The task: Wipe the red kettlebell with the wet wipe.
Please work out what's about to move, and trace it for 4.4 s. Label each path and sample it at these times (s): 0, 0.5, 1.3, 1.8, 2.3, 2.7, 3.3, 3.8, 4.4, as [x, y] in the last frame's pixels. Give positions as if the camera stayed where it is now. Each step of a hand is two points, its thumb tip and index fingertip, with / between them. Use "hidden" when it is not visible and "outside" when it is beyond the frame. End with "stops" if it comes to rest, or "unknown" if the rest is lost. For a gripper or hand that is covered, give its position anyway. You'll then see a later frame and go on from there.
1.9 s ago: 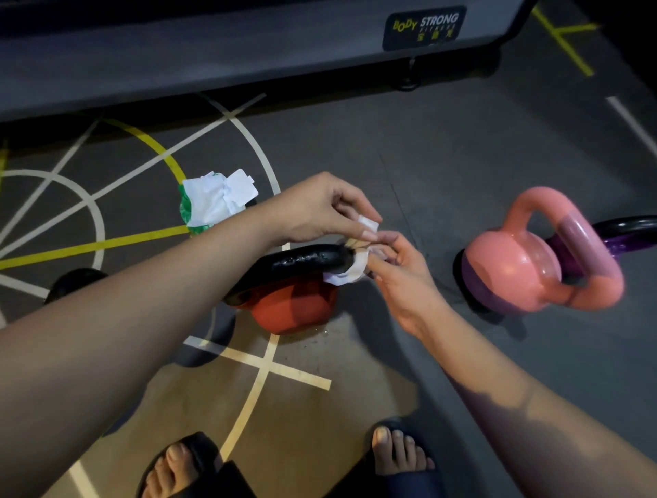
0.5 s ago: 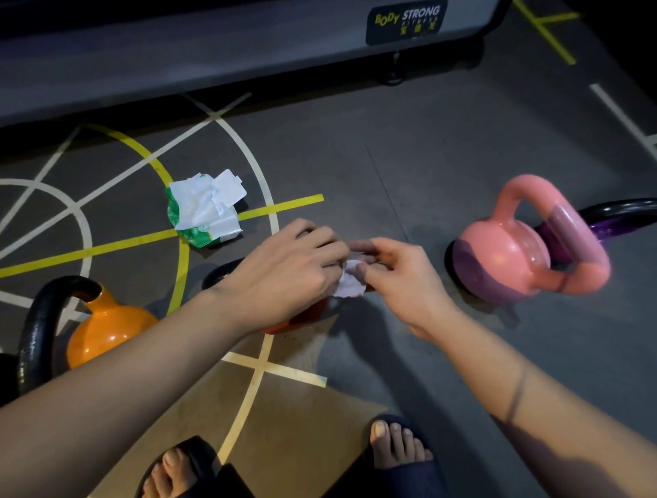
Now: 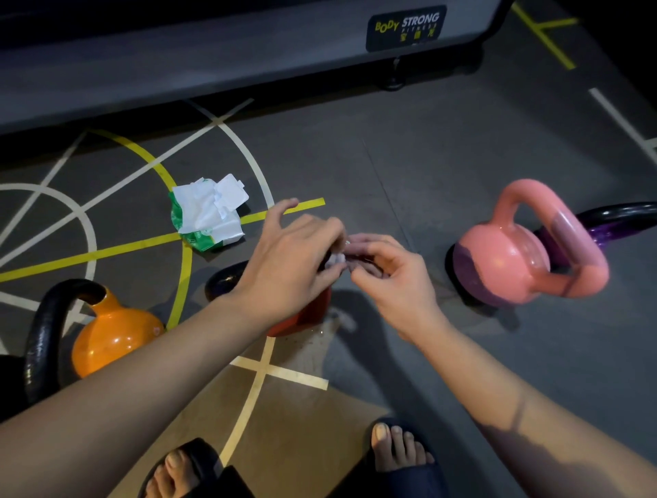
crumpled white wet wipe: [337, 262] [334, 260] [291, 264] [298, 265] [281, 268] [267, 272] [263, 270] [214, 293] [204, 296]
left hand: [339, 257]/[333, 249] [239, 241]/[242, 224] [225, 262]/[230, 245] [317, 273]/[308, 243] [278, 269]/[281, 247] [247, 267]/[250, 259] [262, 272]/[250, 262] [196, 294]/[194, 287] [219, 309]/[213, 273]
right hand: [348, 268]/[345, 250] [318, 283]/[325, 231] [285, 291]/[273, 237] [323, 275]/[314, 232] [317, 275]/[311, 231] [317, 276]/[318, 230] [266, 248]/[255, 251] [205, 264]/[200, 270] [230, 288]/[248, 252]

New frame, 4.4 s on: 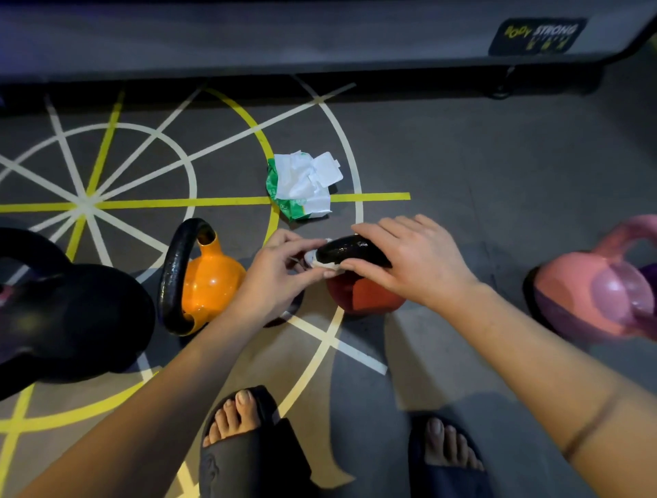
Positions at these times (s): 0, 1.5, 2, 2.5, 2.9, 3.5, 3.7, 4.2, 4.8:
crumpled white wet wipe: [318, 259] [318, 267] [322, 271] [324, 274] [321, 277] [325, 279] [324, 277] [319, 316] [297, 277]
left hand: [331, 274]/[328, 240] [302, 273]/[310, 252] [311, 274]/[318, 253] [309, 264]/[326, 253] [306, 276]/[313, 267] [307, 275]/[310, 265] [305, 271]/[309, 260] [317, 292]/[310, 273] [300, 257]/[306, 257]
right hand: [348, 256]/[362, 228] [353, 269]/[345, 283] [346, 276]/[337, 271] [348, 269]/[343, 279] [355, 266]/[354, 276] [352, 280]/[347, 279] [348, 283]/[344, 282] [336, 320]/[338, 318] [381, 248]/[387, 230]

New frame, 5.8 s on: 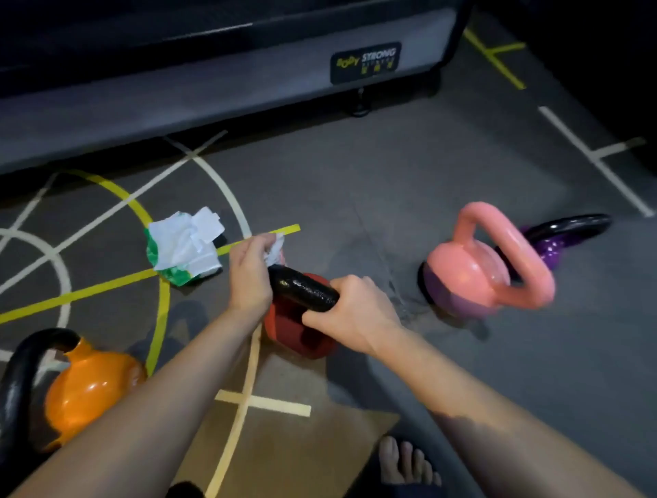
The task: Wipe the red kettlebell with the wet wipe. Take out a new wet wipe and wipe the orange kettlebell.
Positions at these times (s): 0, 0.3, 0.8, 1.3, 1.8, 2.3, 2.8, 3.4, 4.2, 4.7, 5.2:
red kettlebell with black handle: [301, 313] [381, 286] [402, 267] [395, 284] [384, 283] stops
crumpled white wet wipe: [275, 249] [382, 219] [416, 202] [411, 213] [378, 194] outside hidden hidden hidden hidden hidden
fresh white wet wipe: hidden hidden hidden hidden hidden hidden hidden hidden [116, 239] [144, 230] [139, 213]
left hand: [274, 238]/[279, 255] [386, 206]/[384, 225] [414, 192]/[415, 202] [410, 204]/[418, 211] [384, 185]/[394, 206] outside unknown
right hand: [304, 315]/[324, 310] [391, 286]/[409, 297] [406, 256]/[416, 274] [403, 271]/[414, 289] [391, 261]/[420, 220] outside outside outside [191, 245]/[194, 247] [187, 255]/[186, 259] [162, 236]/[167, 235]

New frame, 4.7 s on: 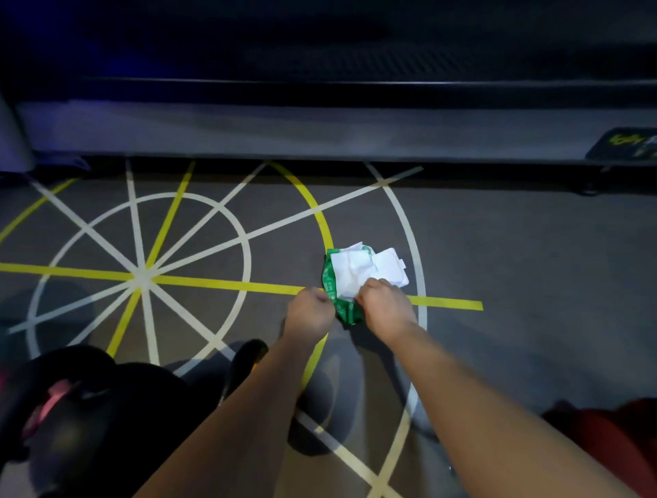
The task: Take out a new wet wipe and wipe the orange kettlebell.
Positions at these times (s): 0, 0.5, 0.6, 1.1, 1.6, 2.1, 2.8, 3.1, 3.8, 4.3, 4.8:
fresh white wet wipe: [354, 269] [368, 259] [366, 261] [389, 241] [398, 222] [445, 173] [406, 284] [413, 316] hidden hidden hidden
green and white wet wipe pack: [359, 284] [360, 291] [362, 289] [365, 285] [367, 289] [368, 286] [354, 280] [357, 298] hidden hidden hidden
left hand: [324, 306]/[331, 311] [357, 275]/[357, 276] [357, 284]/[357, 276] [345, 288]/[346, 290] [355, 267]/[347, 274] [342, 255]/[345, 250] [374, 291]/[363, 296] [361, 295]/[355, 308] unknown
right hand: [369, 299]/[363, 300] [366, 280]/[371, 280] [378, 268]/[382, 270] [453, 202]/[453, 209] [473, 193]/[468, 191] [492, 157]/[476, 159] [443, 217]/[439, 225] [415, 229]/[409, 248] unknown

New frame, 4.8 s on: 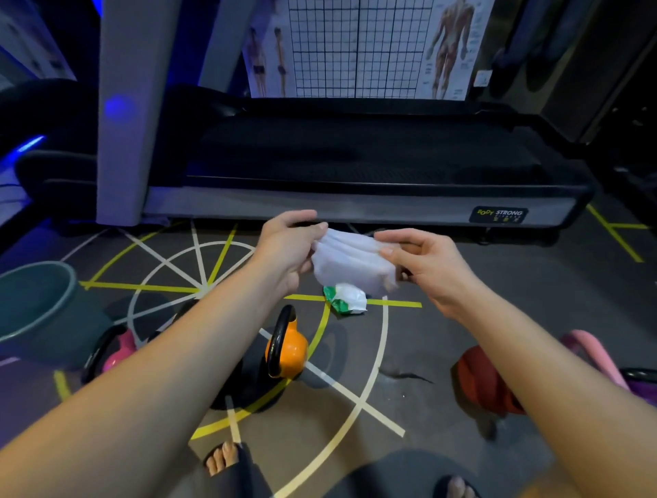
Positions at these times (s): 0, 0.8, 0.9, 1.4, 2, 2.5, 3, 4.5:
fresh white wet wipe: [353, 262] [387, 248] [381, 251] [379, 262] [355, 263] [356, 262] [353, 242] [356, 263]
left hand: [325, 228]/[321, 214] [361, 257]/[363, 262] [362, 255]/[365, 259] [357, 249]/[360, 257] [356, 224]/[349, 207] [343, 225]/[359, 211] [329, 219]/[330, 211] [345, 251]/[332, 240]
right hand: [384, 250]/[378, 239] [415, 224]/[416, 193] [411, 230]/[408, 197] [401, 242]/[396, 213] [380, 243]/[374, 237] [360, 277]/[365, 299] [401, 239]/[393, 225] [376, 237]/[384, 246]

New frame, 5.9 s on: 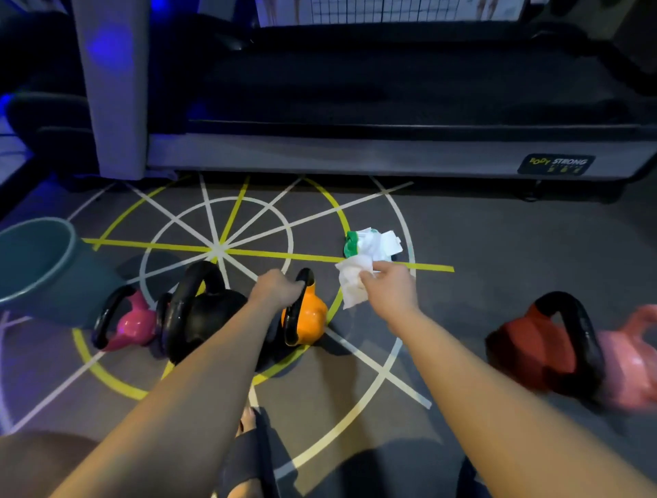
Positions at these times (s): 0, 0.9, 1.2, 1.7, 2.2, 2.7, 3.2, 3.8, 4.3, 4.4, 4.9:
fresh white wet wipe: [354, 279] [378, 344] [374, 341] [394, 362] [354, 349] [343, 335] [357, 331] [341, 332] [336, 330] [333, 329] [344, 325]
orange kettlebell with black handle: [305, 313] [337, 339] [339, 348] [343, 353] [329, 345] [324, 340] [332, 346] [322, 342] [315, 341] stops
left hand: [303, 281]/[287, 295] [333, 340]/[325, 339] [330, 346]/[326, 344] [370, 349]/[334, 345] [319, 308]/[313, 322] [308, 306]/[304, 320] [327, 302]/[323, 322] [305, 307]/[302, 324] [297, 309]/[295, 320] [292, 313]/[292, 315] [304, 300]/[303, 317]
right hand: [367, 274]/[361, 279] [392, 343]/[381, 337] [388, 338]/[376, 336] [407, 367]/[396, 361] [362, 360]/[348, 345] [335, 344]/[340, 334] [348, 335]/[352, 338] [327, 331]/[330, 322] [328, 348]/[334, 319] [331, 349]/[333, 318] [327, 327]/[331, 317]

